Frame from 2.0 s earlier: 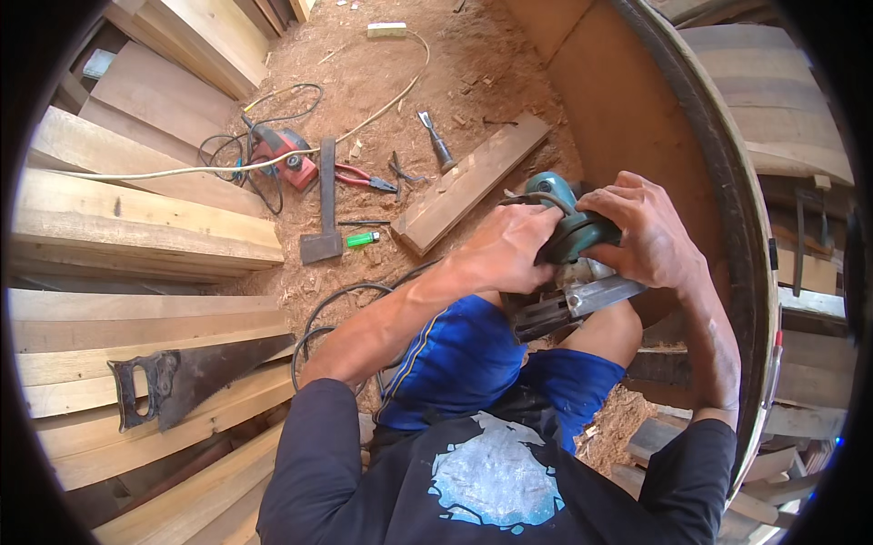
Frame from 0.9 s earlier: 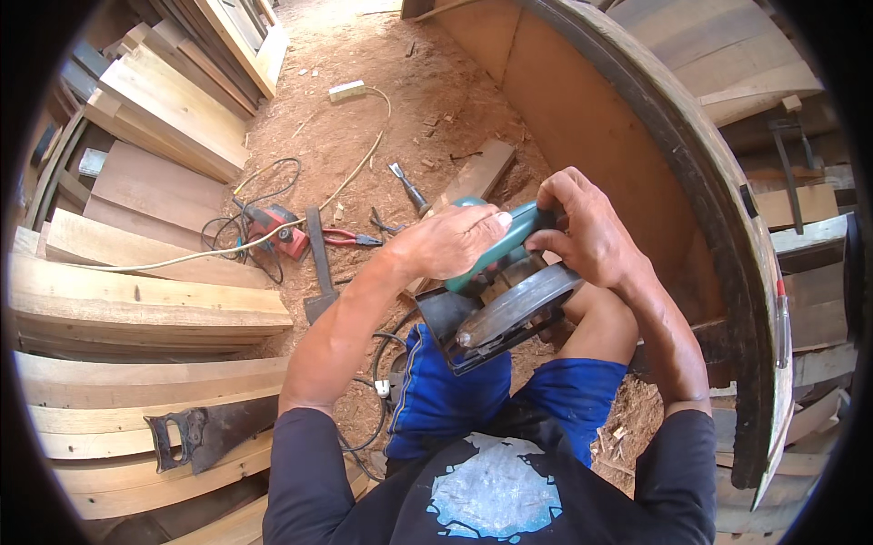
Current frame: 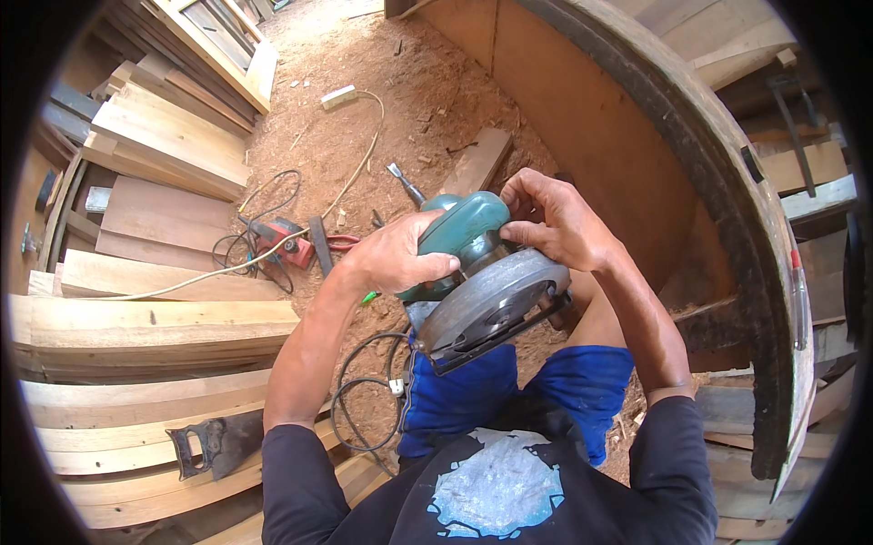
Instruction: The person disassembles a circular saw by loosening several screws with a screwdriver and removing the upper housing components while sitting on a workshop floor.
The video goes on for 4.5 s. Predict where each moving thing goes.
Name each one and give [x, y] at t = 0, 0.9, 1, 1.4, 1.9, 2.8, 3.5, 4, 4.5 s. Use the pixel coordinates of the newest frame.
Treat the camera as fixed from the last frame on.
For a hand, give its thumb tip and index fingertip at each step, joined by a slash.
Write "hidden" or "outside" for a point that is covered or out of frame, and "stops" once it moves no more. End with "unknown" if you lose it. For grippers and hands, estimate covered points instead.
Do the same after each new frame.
teal circular saw: [482, 275] [478, 286] [479, 286] [480, 283] [482, 282] [456, 285] [462, 288] [468, 290] [478, 285]
left hand: [457, 264]/[468, 241] [448, 239]/[478, 250] [453, 243]/[478, 254] [460, 241]/[478, 258] [443, 223]/[477, 240] [420, 185]/[445, 232] [401, 181]/[437, 234] [426, 189]/[455, 237] [419, 173]/[460, 215]
right hand: [502, 233]/[506, 211] [505, 260]/[507, 220] [507, 261]/[503, 222] [506, 254]/[491, 217] [522, 243]/[501, 201] [472, 230]/[455, 189] [469, 231]/[451, 188] [479, 236]/[461, 188] [493, 247]/[471, 191]

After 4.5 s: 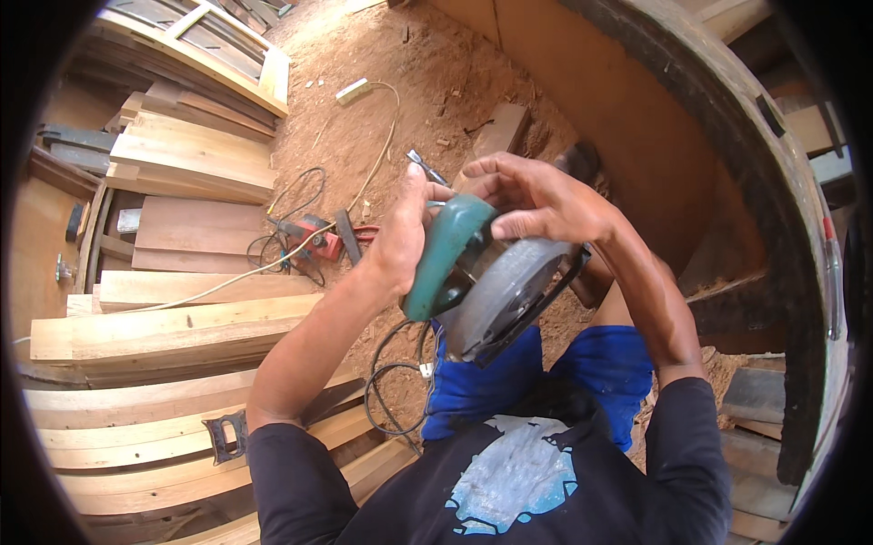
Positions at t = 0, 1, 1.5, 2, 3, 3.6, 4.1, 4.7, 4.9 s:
teal circular saw: [483, 268] [499, 278] [505, 279] [504, 280] [508, 277] [506, 280] [506, 279] [503, 257] [511, 248]
left hand: [412, 161]/[462, 198] [513, 330]/[530, 293] [536, 350]/[538, 298] [542, 345]/[525, 285] [552, 347]/[518, 280] [557, 340]/[534, 285] [518, 366]/[498, 296] [498, 306]/[466, 255] [473, 298]/[422, 268]
right hand: [494, 229]/[468, 173] [539, 287]/[511, 254] [545, 291]/[521, 260] [540, 290]/[519, 259] [548, 292]/[520, 244] [549, 312]/[511, 266] [534, 302]/[512, 252] [530, 237]/[515, 192] [540, 204]/[526, 176]

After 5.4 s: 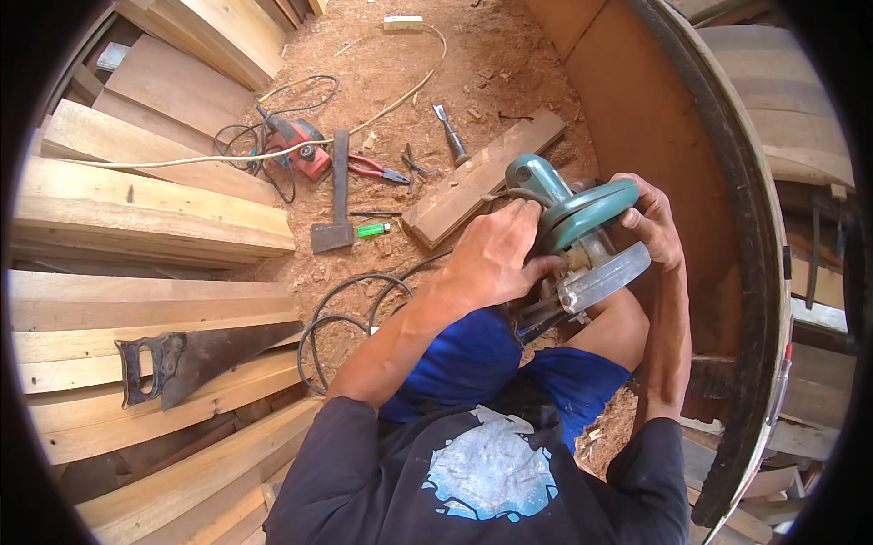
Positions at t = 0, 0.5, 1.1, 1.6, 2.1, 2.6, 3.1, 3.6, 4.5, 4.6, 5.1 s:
teal circular saw: [570, 243] [575, 246] [577, 255] [576, 269] [589, 256] [564, 241] [555, 227] [516, 213] [503, 264] [499, 263] [491, 246]
left hand: [554, 269]/[535, 220] [558, 264]/[538, 216] [553, 274]/[556, 210] [565, 276]/[570, 241] [583, 252]/[591, 235] [576, 251]/[578, 232] [504, 296]/[535, 245] [501, 181]/[521, 177] [465, 286]/[491, 265] [468, 292]/[496, 267] [450, 262]/[474, 240]
right hand: [626, 218]/[607, 192] [603, 245]/[602, 176] [602, 247]/[594, 211] [615, 268]/[612, 223] [630, 233]/[629, 190] [573, 221]/[599, 194] [563, 257]/[561, 216] [522, 290]/[575, 228] [509, 307]/[530, 275] [509, 305]/[529, 273] [522, 291]/[537, 254]

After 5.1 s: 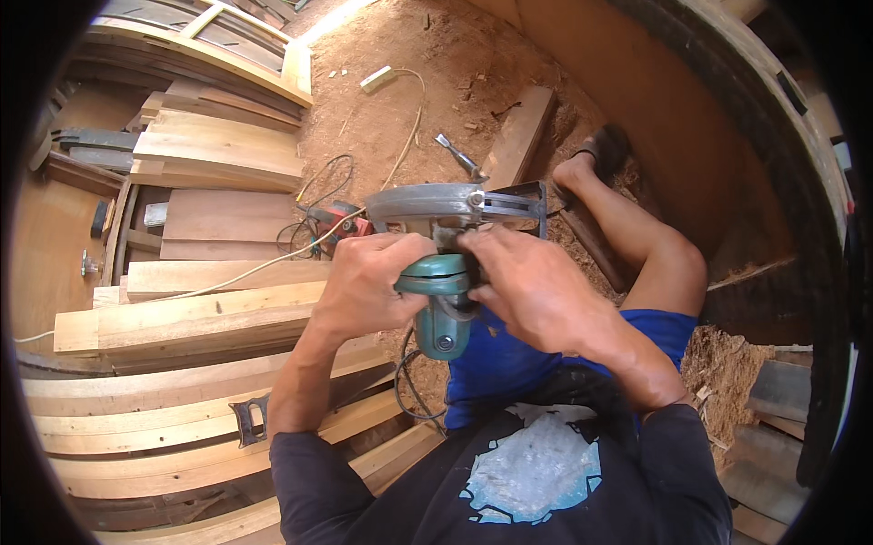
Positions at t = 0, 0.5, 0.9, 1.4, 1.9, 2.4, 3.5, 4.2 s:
teal circular saw: [443, 256] [446, 264] [447, 276] [451, 278] [458, 270] [468, 257] [496, 219] [502, 217]
left hand: [422, 280]/[427, 257] [410, 290]/[415, 265] [421, 325]/[429, 294] [435, 330]/[442, 300] [445, 301]/[447, 278] [447, 271]/[456, 247] [456, 204]/[463, 159] [453, 194]/[452, 143]
right hand: [492, 281]/[482, 246] [478, 355]/[479, 300] [469, 342]/[474, 284] [484, 320]/[485, 257] [486, 307]/[485, 275] [499, 291]/[500, 258] [537, 220]/[531, 198] [540, 218]/[535, 200]

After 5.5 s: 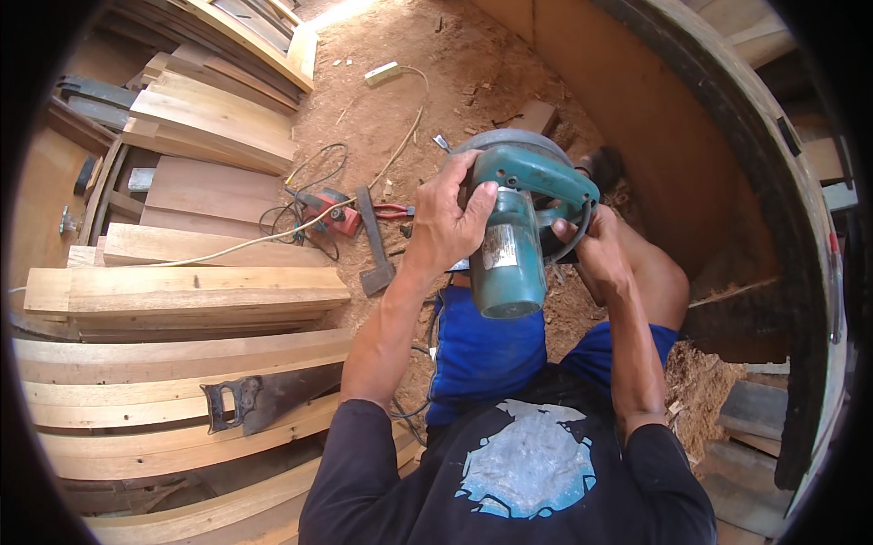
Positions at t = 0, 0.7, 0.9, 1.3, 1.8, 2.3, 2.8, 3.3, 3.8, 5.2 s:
teal circular saw: [513, 214] [511, 204] [508, 206] [507, 225] [512, 259] [507, 243] [503, 236] [507, 237] [509, 233] [511, 230]
left hand: [493, 183]/[485, 158] [476, 161]/[470, 141] [472, 169]/[468, 148] [482, 234]/[478, 192] [507, 275]/[495, 233] [500, 250]/[480, 219] [489, 237]/[469, 209] [494, 238]/[480, 191] [485, 230]/[478, 185] [499, 218]/[493, 184]
right hand: [550, 218]/[547, 205] [544, 204]/[539, 195] [542, 207]/[538, 198] [560, 238]/[550, 205] [515, 292]/[521, 240] [523, 256]/[514, 204] [537, 239]/[527, 194] [536, 241]/[531, 195] [535, 237]/[530, 188] [522, 230]/[516, 181]

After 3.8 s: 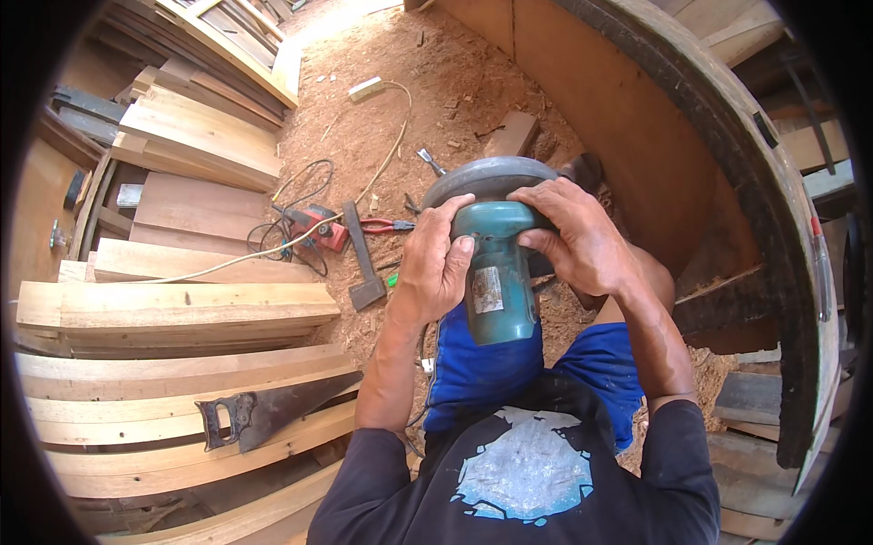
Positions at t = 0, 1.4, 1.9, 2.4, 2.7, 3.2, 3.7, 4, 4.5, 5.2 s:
teal circular saw: [496, 241] [498, 238] [497, 237] [476, 257] [444, 278] [449, 294] [487, 220] [492, 179] [507, 281] [468, 298]
left hand: [473, 239]/[465, 195] [486, 227]/[480, 194] [470, 219]/[469, 196] [455, 237]/[454, 205] [421, 260]/[423, 223] [432, 284]/[425, 232] [476, 160]/[460, 143] [488, 123]/[467, 102] [490, 278]/[489, 247] [457, 306]/[456, 290]
right hand: [521, 243]/[515, 197] [509, 237]/[501, 190] [528, 239]/[524, 204] [511, 267]/[506, 235] [479, 295]/[466, 253] [467, 302]/[444, 236] [500, 189]/[489, 122] [508, 154]/[498, 96] [499, 271]/[483, 243] [472, 286]/[462, 270]

